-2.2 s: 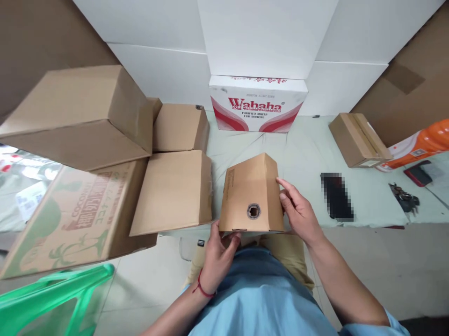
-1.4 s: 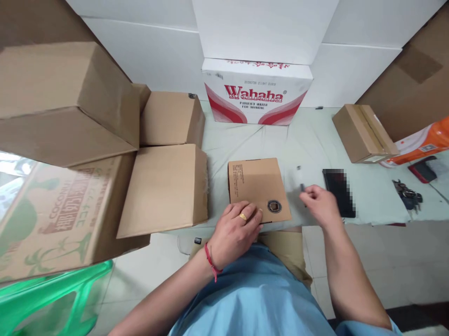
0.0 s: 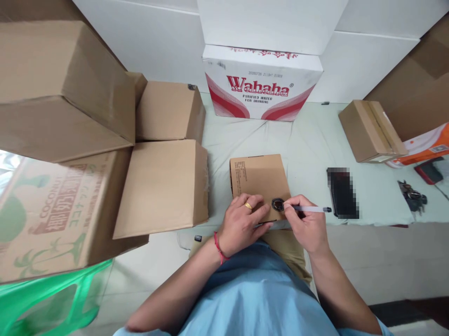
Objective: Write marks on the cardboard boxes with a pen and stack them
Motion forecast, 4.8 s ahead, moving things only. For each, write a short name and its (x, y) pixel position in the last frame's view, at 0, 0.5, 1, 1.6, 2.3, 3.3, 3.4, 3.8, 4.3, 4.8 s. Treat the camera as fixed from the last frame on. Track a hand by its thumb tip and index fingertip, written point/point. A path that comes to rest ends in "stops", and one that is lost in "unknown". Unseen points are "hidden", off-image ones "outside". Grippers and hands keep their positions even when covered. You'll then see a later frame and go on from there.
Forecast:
black and clear pen: (306, 208) (303, 208) (312, 208) (312, 216) (314, 200) (304, 196) stops
black smartphone: (343, 193) (343, 193) (343, 193) (343, 193) (343, 193) (345, 204) (341, 212) (286, 219) (302, 212) (337, 201)
left hand: (274, 222)/(269, 209) (273, 222)/(272, 207) (274, 222)/(271, 207) (275, 221)/(270, 205) (266, 218)/(269, 206) (255, 221)/(262, 210) (256, 220)/(263, 209) (256, 220)/(264, 209) (256, 220)/(264, 211) (232, 221)/(227, 199)
right hand: (285, 203)/(284, 212) (284, 200)/(280, 204) (292, 199)/(289, 203) (289, 208)/(286, 211) (314, 195)/(303, 188) (331, 209)/(351, 206) (326, 218)/(346, 211) (271, 233)/(297, 213) (288, 223)/(316, 209) (322, 206)/(346, 203)

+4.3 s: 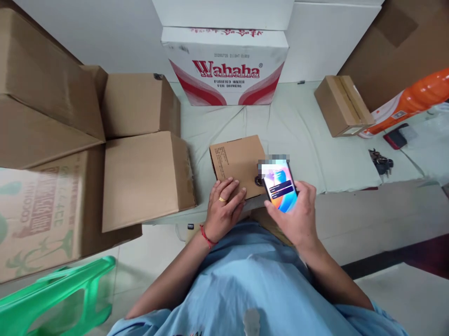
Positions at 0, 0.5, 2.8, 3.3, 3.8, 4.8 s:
flat square cardboard box with printed text and a circled hole: (239, 168) (242, 170) (115, 171) stops
narrow taped cardboard box: (342, 106) (342, 106) (341, 103) (339, 104) (326, 124) (243, 175)
black smartphone: (279, 186) (316, 175) stops
left hand: (241, 201)/(247, 191) (219, 204)/(212, 185) (232, 197)/(236, 195) (229, 195)/(234, 190) (231, 194)/(234, 191) (225, 203)/(232, 183)
right hand: (269, 198)/(292, 182) (303, 181)/(325, 175) (338, 101)/(368, 91) (327, 111)/(349, 108) (346, 129)/(336, 134) (270, 196)/(272, 172)

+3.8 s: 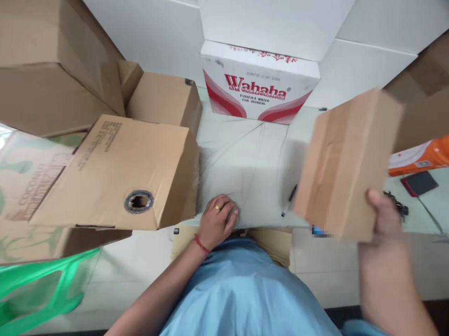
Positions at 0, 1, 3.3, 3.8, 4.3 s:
narrow taped cardboard box: (347, 163) (248, 199) (248, 213) (277, 198) (277, 188)
left hand: (233, 210)/(236, 207) (226, 225)/(237, 201) (233, 219)/(241, 216) (239, 216)/(247, 200) (239, 221)/(238, 202)
right hand: (367, 172)/(354, 173) (273, 225)/(279, 197) (263, 249)/(260, 235) (289, 212)/(292, 184) (270, 236)/(279, 202)

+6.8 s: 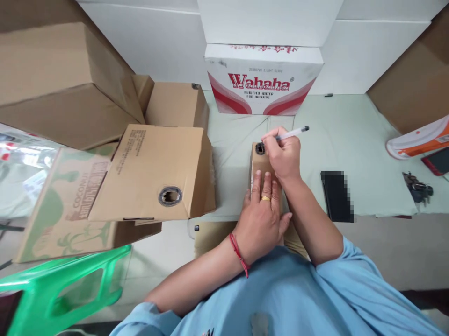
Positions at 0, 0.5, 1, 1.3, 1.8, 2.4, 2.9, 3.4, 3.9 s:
narrow taped cardboard box: (267, 185) (266, 182) (266, 181) (266, 182) (266, 182) (266, 183) (266, 182) (266, 183) (277, 184)
black and clear pen: (288, 134) (279, 136) (276, 137) (280, 138) (280, 138) (282, 140) (275, 140) (305, 160) (328, 175)
right hand: (265, 138)/(264, 142) (267, 139)/(264, 143) (266, 143)/(263, 149) (271, 142)/(268, 150) (271, 140)/(268, 143) (275, 142)/(273, 151) (267, 145)/(264, 151) unknown

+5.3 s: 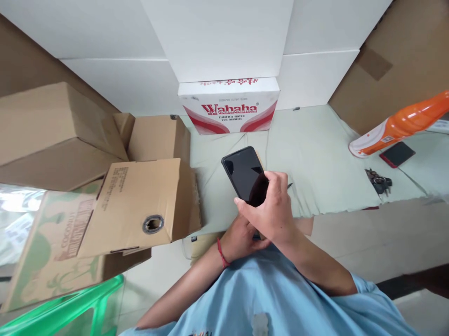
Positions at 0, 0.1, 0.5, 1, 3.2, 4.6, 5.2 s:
flat square cardboard box with printed text and a circled hole: (139, 205) (139, 205) (139, 205) (139, 205) (153, 200) (244, 198) (241, 197)
narrow taped cardboard box: (258, 191) (258, 191) (258, 204) (247, 194) (346, 166) stops
black smartphone: (246, 177) (244, 178) (253, 175) (316, 192) (294, 192) stops
left hand: (269, 238)/(269, 225) (270, 238)/(270, 225) (268, 242)/(268, 210) (250, 236)/(247, 211) (113, 234)/(109, 219) (225, 209)/(225, 199) (219, 203)/(220, 195)
right hand: (240, 196)/(260, 174) (239, 196)/(259, 174) (249, 192)/(270, 171) (306, 195)/(327, 189) (214, 189)/(213, 172) (281, 209)/(272, 188) (277, 218)/(267, 196)

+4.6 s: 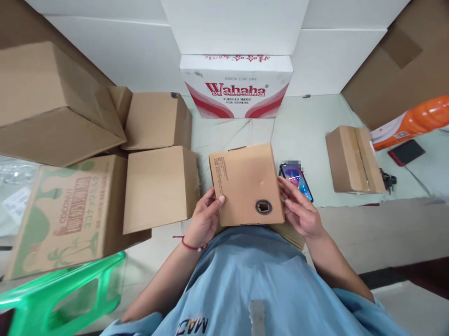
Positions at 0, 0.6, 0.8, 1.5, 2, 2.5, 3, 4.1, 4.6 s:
flat square cardboard box with printed text and a circled hole: (246, 186) (243, 185) (240, 189) (253, 193) (257, 187) (255, 187) (244, 189) (247, 182) (242, 162)
left hand: (226, 195)/(227, 186) (221, 189)/(222, 181) (225, 193)/(224, 184) (221, 200)/(222, 191) (238, 212)/(221, 185) (237, 209)/(217, 180) (222, 189)/(215, 187) (229, 190)/(224, 193) (241, 194)/(235, 176)
right hand: (284, 199)/(276, 179) (280, 208)/(271, 186) (273, 215)/(269, 192) (285, 201)/(276, 191) (291, 198)/(294, 177) (290, 208)/(293, 185) (267, 194)/(248, 183) (268, 166)/(266, 168) (286, 183)/(294, 169)

